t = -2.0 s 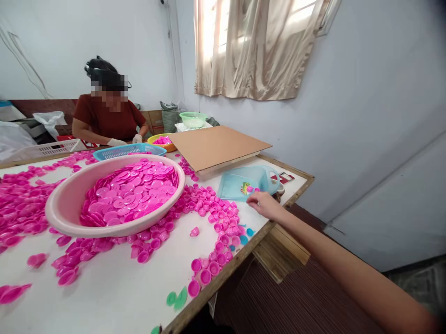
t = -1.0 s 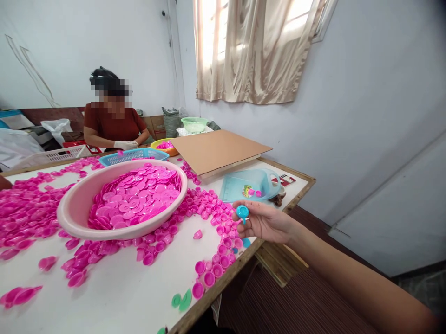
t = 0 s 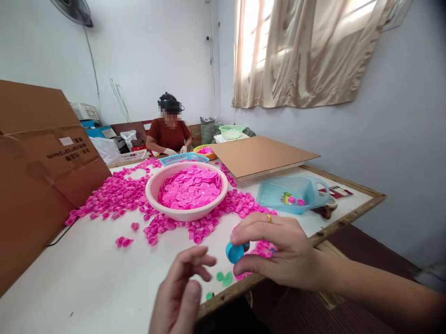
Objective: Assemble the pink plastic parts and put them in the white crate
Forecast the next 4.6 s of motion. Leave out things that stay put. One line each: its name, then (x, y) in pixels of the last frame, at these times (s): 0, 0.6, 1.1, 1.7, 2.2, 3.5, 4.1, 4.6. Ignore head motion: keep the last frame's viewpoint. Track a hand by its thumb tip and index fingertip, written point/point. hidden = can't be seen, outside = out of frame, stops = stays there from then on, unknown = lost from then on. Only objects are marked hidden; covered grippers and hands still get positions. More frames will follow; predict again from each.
small blue plastic cup: (235, 251) (223, 271) (261, 210) (301, 227) hidden hidden (300, 226) (300, 226)
blue plastic disc: (286, 246) (286, 246) (286, 246) (286, 246) (286, 246) (292, 229) (293, 196) (283, 203)
right hand: (240, 269)/(234, 246) (245, 274)/(232, 263) (275, 212)/(272, 214) (296, 226)/(294, 226) (292, 221)/(292, 222) (303, 225)/(298, 229) (303, 194)/(297, 193) (272, 244)/(268, 252)

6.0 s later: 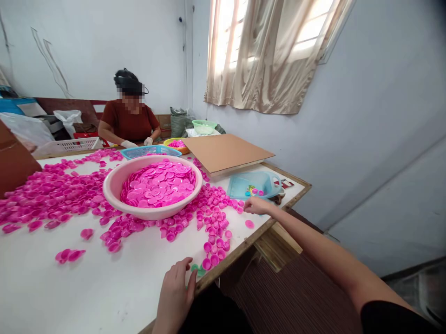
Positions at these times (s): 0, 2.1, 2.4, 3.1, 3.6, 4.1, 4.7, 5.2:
pink plastic disc: hidden (146, 281) (144, 280) (144, 280) (143, 283) (139, 284) (131, 282) (110, 282)
pink plastic cup: hidden (163, 262) (146, 274) (148, 273) (147, 271) (154, 266) (147, 240) hidden
left hand: (195, 273)/(192, 261) (152, 285)/(145, 274) (148, 284)/(143, 273) (150, 284)/(144, 277) (136, 277)/(136, 284) (144, 286)/(141, 276) (126, 280)/(133, 280) (100, 285)/(110, 282)
right hand: (244, 212)/(244, 213) (160, 257)/(161, 256) (147, 267)/(150, 266) (150, 268)/(150, 269) (146, 265)/(152, 264) (155, 259)/(155, 258) (152, 252)/(147, 248) (127, 248)/(123, 240)

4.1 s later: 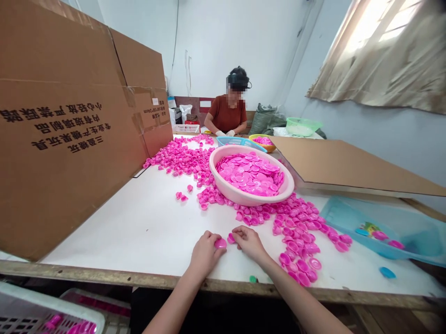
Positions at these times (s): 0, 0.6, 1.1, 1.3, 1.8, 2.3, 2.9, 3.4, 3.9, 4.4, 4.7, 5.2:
pink plastic disc: (220, 244) (216, 239) (207, 229) (202, 227) (213, 231) (219, 240) (220, 244) (224, 243) (168, 258) hidden hidden hidden
pink plastic cup: (231, 238) (229, 214) hidden hidden hidden hidden hidden hidden hidden hidden hidden hidden
pink plastic cup: hidden hidden hidden hidden (217, 242) (220, 242) (221, 245) (224, 244) (168, 259) hidden hidden hidden
left hand: (224, 248)/(222, 239) (214, 235)/(217, 238) (203, 226)/(206, 228) (198, 224)/(201, 228) (209, 228)/(211, 227) (218, 233)/(216, 231) (220, 223)/(217, 229) (220, 223)/(222, 224) (179, 223)/(171, 226) unknown
right hand: (234, 234)/(233, 233) (231, 226)/(228, 221) (214, 212)/(212, 204) (219, 206)/(216, 200) (222, 223)/(217, 230) (218, 234)/(218, 231) (218, 239)/(221, 238) (217, 238)/(221, 239) (228, 233)/(225, 224) (278, 213)/(287, 204) (266, 220)/(274, 209) (254, 184)/(264, 172)

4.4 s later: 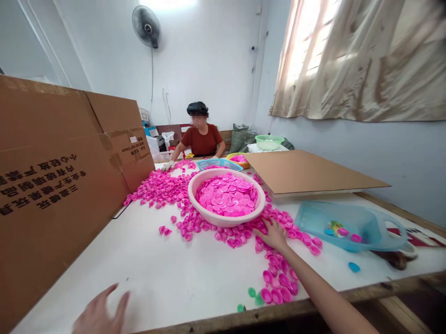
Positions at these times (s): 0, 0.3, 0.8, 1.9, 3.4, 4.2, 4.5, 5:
handful of pink plastic discs: hidden hidden hidden (220, 206) (135, 275) (130, 288) (128, 285) (128, 285)
right hand: (256, 230)/(264, 219) (245, 241)/(251, 227) (229, 206)/(238, 192) (224, 221)/(224, 202) (131, 290)/(127, 276) (153, 279)/(157, 253) (210, 256)/(211, 241) (221, 250)/(219, 246)

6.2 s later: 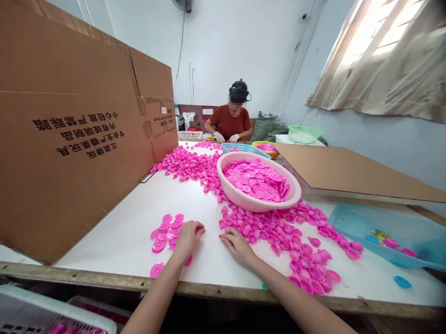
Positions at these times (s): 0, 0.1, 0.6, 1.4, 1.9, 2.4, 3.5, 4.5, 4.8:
pink plastic cup and disc: (225, 242) (224, 245) (224, 244) (224, 252) (224, 250) hidden hidden hidden hidden
left hand: (204, 228)/(205, 229) (206, 227)/(206, 227) (225, 241)/(221, 236) (224, 226)/(225, 224) (226, 226)/(225, 230) (89, 287)/(86, 284) (200, 223)/(202, 225) (214, 219)/(213, 217) (217, 215)/(215, 216)
right hand: (225, 240)/(219, 240) (225, 239)/(219, 239) (223, 239)/(224, 235) (220, 247)/(226, 244) (222, 248)/(224, 247) (226, 228)/(221, 220) (217, 245)/(216, 228) (213, 233)/(216, 235) (215, 231)/(216, 234)

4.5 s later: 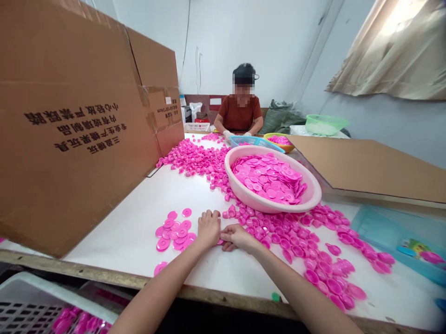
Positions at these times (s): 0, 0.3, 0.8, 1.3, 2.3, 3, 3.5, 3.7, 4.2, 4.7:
pink plastic cup and disc: hidden hidden hidden (225, 237) (219, 239) (220, 240) (218, 241) (217, 240) (158, 254) hidden
left hand: (220, 220)/(220, 217) (223, 216)/(221, 216) (115, 262)/(104, 265) (191, 228)/(190, 229) (217, 231)/(217, 238) (217, 231)/(215, 234) (215, 225)/(214, 238) (214, 224)/(214, 238) (162, 244)/(165, 248) (163, 260)/(153, 253)
right hand: (219, 235)/(222, 237) (221, 232)/(222, 236) (224, 219)/(217, 211) (223, 238)/(219, 236) (222, 235)/(221, 241) (220, 235)/(221, 239) (218, 238)/(215, 230) (216, 236)/(215, 234) (227, 228)/(224, 229) (218, 240)/(215, 242)

